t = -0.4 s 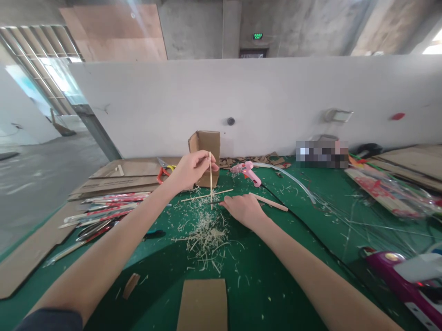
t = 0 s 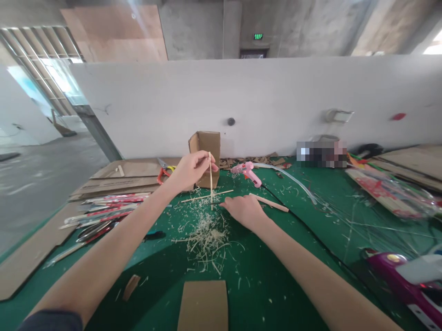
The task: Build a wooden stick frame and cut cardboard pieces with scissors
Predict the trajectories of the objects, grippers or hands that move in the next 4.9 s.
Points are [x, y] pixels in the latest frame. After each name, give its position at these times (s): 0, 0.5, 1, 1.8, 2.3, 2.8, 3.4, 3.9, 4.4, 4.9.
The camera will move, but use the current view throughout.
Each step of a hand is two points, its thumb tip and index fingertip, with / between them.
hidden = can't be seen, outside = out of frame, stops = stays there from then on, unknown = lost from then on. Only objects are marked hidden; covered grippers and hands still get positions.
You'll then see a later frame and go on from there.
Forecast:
small utility knife: [220, 205] [220, 201] [221, 176] [221, 177] [218, 190] [221, 201] [222, 179] [220, 200] [228, 179] [242, 175]
right hand: [222, 202]/[230, 204] [223, 199]/[231, 204] [223, 176]/[231, 179] [223, 179]/[231, 185] [220, 189]/[229, 193] [222, 195]/[232, 199] [223, 179]/[232, 182] [222, 200]/[235, 205] [231, 180]/[237, 189] [244, 179]/[239, 184]

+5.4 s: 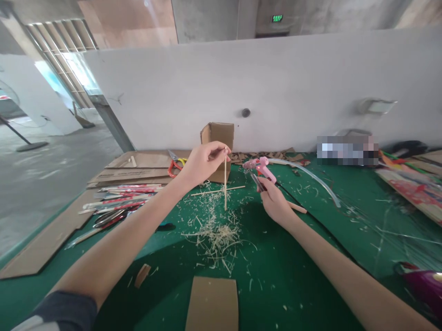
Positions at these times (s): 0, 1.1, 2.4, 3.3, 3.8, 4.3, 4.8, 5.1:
small utility knife: [259, 184] [233, 178] [233, 178] [233, 177] [229, 203] [235, 176] stops
right hand: [262, 190]/[253, 183] [235, 177]/[246, 180] [235, 180]/[245, 184] [235, 179]/[244, 180] [232, 195]/[241, 198] [238, 176]/[247, 180] [237, 176]/[246, 178] [236, 175]/[243, 179]

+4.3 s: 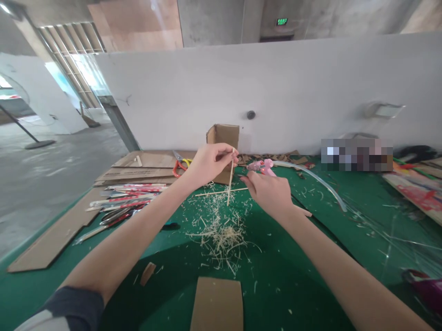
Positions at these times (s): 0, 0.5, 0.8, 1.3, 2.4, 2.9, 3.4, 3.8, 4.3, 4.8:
small utility knife: [241, 177] [238, 176] [238, 176] [236, 187] [239, 177] [234, 200] [239, 176] [239, 176] [241, 179] [236, 191]
right hand: [244, 177]/[253, 181] [242, 177]/[252, 179] [242, 177]/[249, 180] [238, 188]/[246, 193] [242, 178]/[251, 183] [236, 196]/[246, 200] [242, 177]/[254, 182] [242, 176]/[253, 182] [242, 182]/[250, 188] [238, 193]/[244, 200]

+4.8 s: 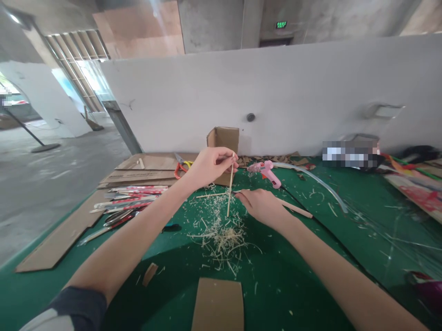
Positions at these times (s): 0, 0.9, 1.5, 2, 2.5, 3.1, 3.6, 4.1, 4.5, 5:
small utility knife: [236, 193] [240, 194] [239, 192] [234, 203] [237, 193] [237, 201] [237, 188] [233, 205] [237, 184] [231, 204]
right hand: [238, 195]/[244, 201] [241, 194]/[249, 199] [240, 193]/[249, 199] [235, 206]/[245, 208] [239, 194]/[247, 199] [239, 202]/[249, 207] [239, 188]/[249, 193] [235, 204]/[245, 209] [239, 186]/[250, 191] [233, 202]/[246, 208]

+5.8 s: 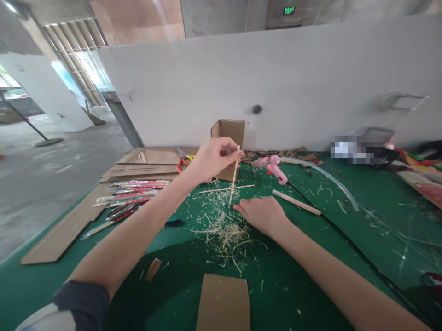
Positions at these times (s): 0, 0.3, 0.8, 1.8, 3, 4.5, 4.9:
small utility knife: [235, 206] [239, 185] [235, 199] [241, 180] [239, 182] [237, 184] [237, 190]
right hand: [238, 200]/[249, 205] [243, 187]/[255, 191] [238, 194]/[250, 199] [244, 181]/[254, 188] [242, 183]/[252, 189] [238, 188]/[248, 194] [238, 192]/[248, 197]

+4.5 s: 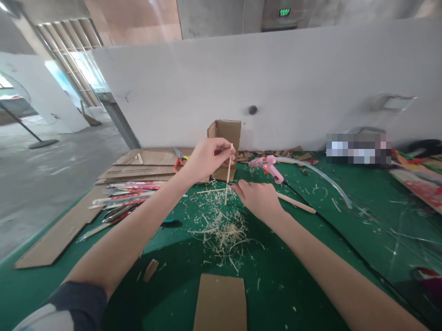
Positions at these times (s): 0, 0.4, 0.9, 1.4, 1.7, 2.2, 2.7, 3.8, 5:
small utility knife: [233, 185] [233, 191] [237, 182] [236, 182] [232, 186] [238, 175] [233, 182] stops
right hand: [234, 189]/[244, 194] [234, 193]/[244, 197] [237, 186]/[247, 192] [237, 184]/[247, 190] [233, 188]/[242, 193] [240, 177]/[248, 183] [236, 181]/[247, 187] [237, 183]/[245, 188] [233, 185]/[242, 190]

